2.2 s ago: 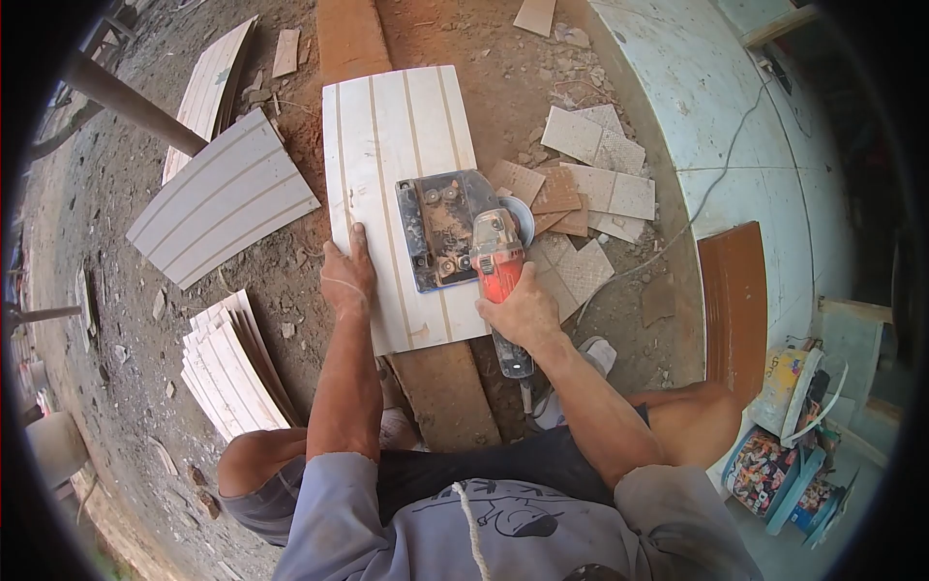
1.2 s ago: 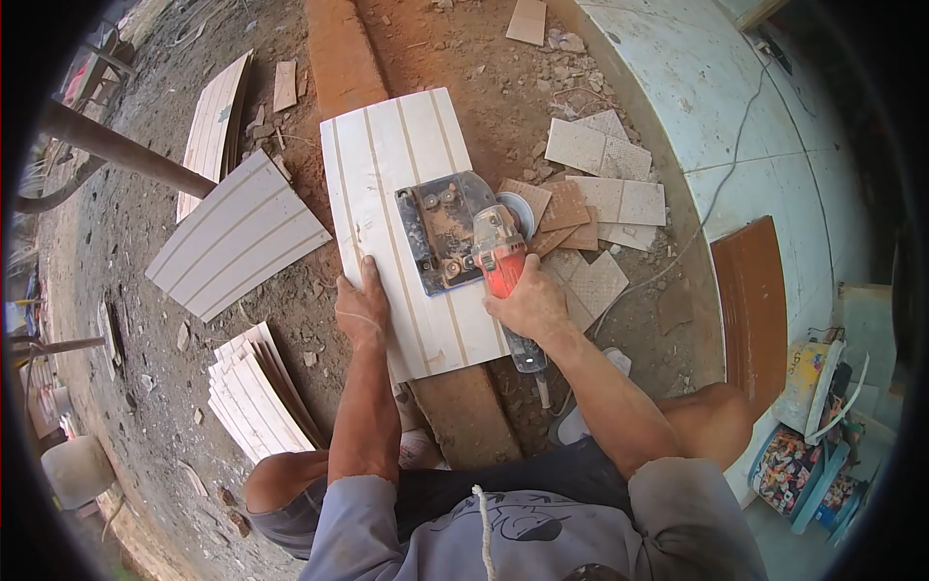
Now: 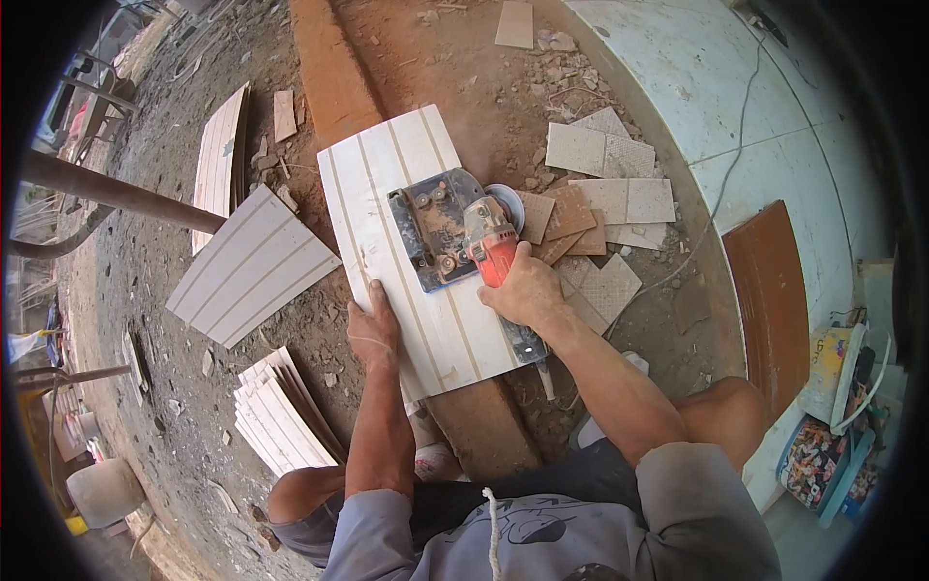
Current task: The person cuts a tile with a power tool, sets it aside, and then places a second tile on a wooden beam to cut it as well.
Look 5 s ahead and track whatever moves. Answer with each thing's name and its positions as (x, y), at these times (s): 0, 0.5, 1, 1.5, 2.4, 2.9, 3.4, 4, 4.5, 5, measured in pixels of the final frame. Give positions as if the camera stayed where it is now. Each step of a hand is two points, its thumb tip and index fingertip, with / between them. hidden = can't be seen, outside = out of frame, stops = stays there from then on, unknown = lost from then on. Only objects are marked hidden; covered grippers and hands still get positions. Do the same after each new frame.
red angle grinder with guide base: (480, 237) (477, 225) (473, 217) (469, 209) (460, 188) (452, 173) (443, 156) (433, 137) (421, 119) (418, 114)
right hand: (486, 294)/(525, 257) (485, 283)/(526, 241) (478, 272)/(520, 231) (473, 265)/(514, 226) (465, 241)/(504, 205) (455, 222)/(496, 187) (450, 203)/(487, 167) (436, 178)/(476, 144) (424, 156)/(461, 125) (421, 148)/(458, 118)

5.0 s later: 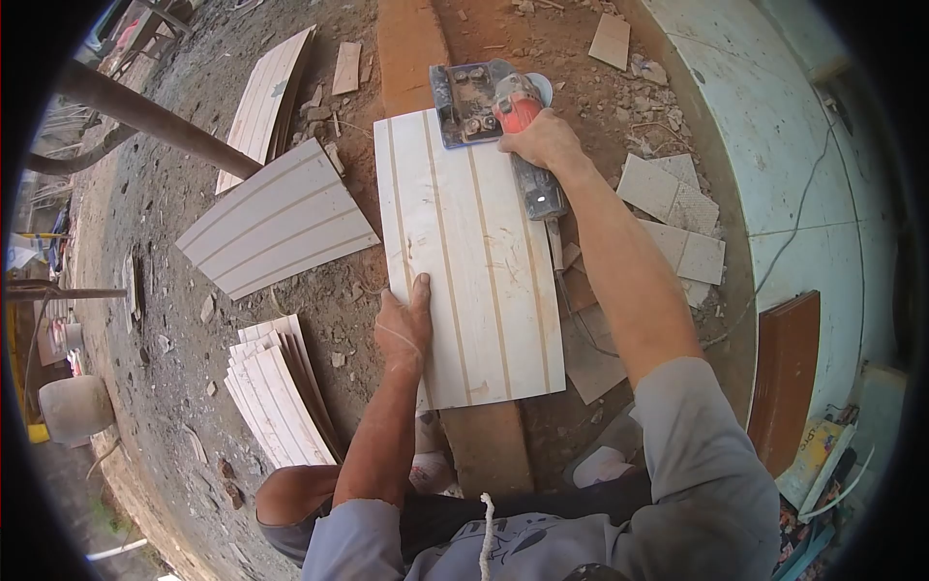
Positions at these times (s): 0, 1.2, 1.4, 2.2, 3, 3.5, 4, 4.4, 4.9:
red angle grinder with guide base: (508, 107) (538, 211) (543, 239) (555, 346) (653, 374) (705, 338) (704, 351) (682, 348) (671, 350)
white tile with tan stripes: (467, 250) (473, 255) (474, 257) (476, 262) (484, 264) (493, 258) (471, 272) (407, 290) (411, 280)
left hand: (426, 276)/(399, 299) (427, 278)/(399, 303) (426, 278)/(398, 303) (426, 279)/(401, 306) (469, 286)/(412, 268) (553, 278)/(518, 229) (502, 296)/(470, 236) (419, 304)/(399, 251) (422, 279)/(401, 262)
right hand: (505, 147)/(547, 124) (532, 265)/(577, 231) (539, 295)/(585, 259) (551, 402)/(595, 368) (627, 439)/(667, 409) (679, 391)/(698, 376) (674, 409)/(696, 387) (651, 411)/(678, 387) (642, 412)/(669, 387)

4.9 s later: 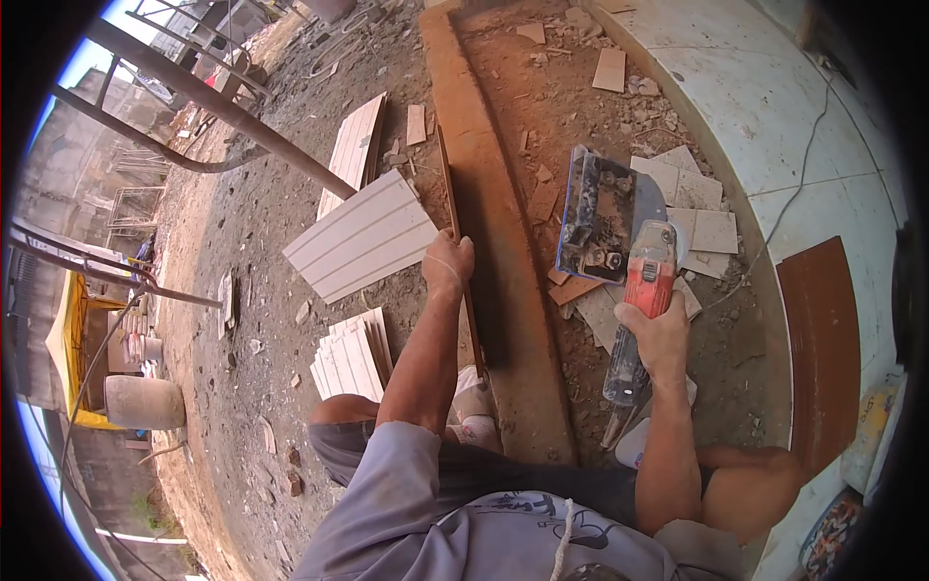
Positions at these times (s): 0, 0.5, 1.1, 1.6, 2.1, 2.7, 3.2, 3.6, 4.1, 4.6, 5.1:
red angle grinder with guide base: (639, 256) (646, 260) (634, 261) (626, 263) (614, 266) (608, 281) (619, 277) (619, 273) (608, 271) (596, 272) (604, 255)
white tile with tan stripes: (459, 244) (466, 252) (469, 253) (468, 258) (467, 264) hidden hidden hidden hidden hidden hidden
white tile with tan stripes: hidden hidden hidden (460, 261) (457, 271) (445, 264) (453, 254) (458, 251) (461, 251) (477, 253) (483, 247)
left hand: (464, 240)/(453, 234) (475, 243)/(460, 262) (479, 273)/(459, 264) (482, 320)/(465, 297) (487, 359)/(471, 325) (481, 323)/(473, 323) (463, 265)/(458, 271) (458, 227)/(451, 239) (454, 214)/(449, 225) (461, 292)/(463, 305) (460, 265)/(461, 293)
right hand: (624, 308)/(655, 298) (627, 310)/(655, 302) (617, 311)/(643, 301) (610, 314)/(639, 303) (606, 319)/(621, 312) (605, 335)/(618, 321) (609, 331)/(625, 313) (613, 326)/(627, 312) (603, 323)/(622, 304) (596, 326)/(614, 302) (603, 313)/(619, 293)

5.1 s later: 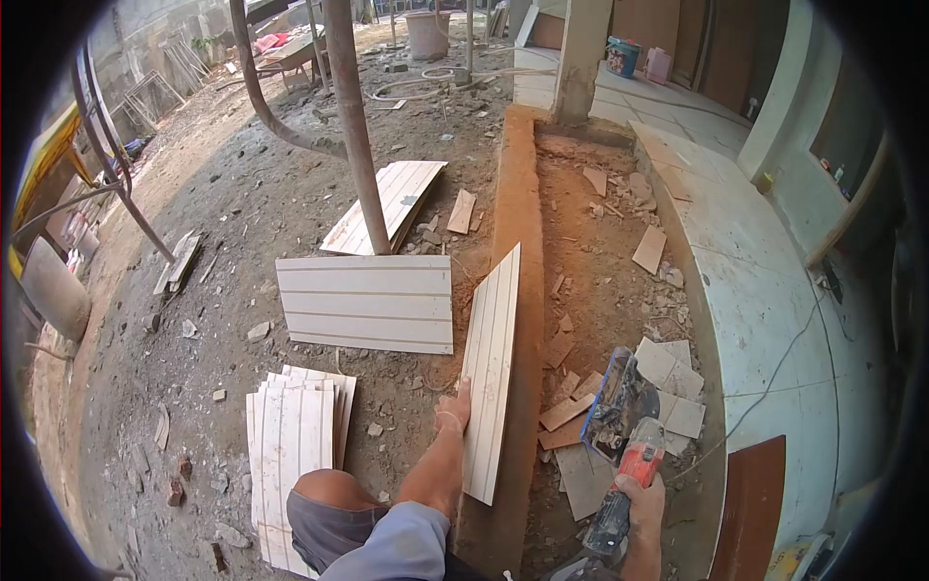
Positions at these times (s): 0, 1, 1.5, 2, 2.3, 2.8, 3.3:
red angle grinder with guide base: (636, 433) (649, 440) (616, 455) (581, 459) (573, 462) (570, 458) (566, 446)
white tile with tan stripes: (492, 370) (506, 379) stops
left hand: (466, 380)/(446, 401) (474, 377)/(451, 391) (476, 378)/(453, 378) (475, 378)/(457, 375) (478, 378)/(461, 377) (480, 378)/(459, 376) (486, 375)/(463, 378)
right hand: (624, 479)/(633, 463) (630, 482)/(647, 472) (603, 495)/(627, 482) (567, 500)/(600, 487) (564, 504)/(596, 490) (559, 492)/(597, 479) (561, 481)/(596, 468)

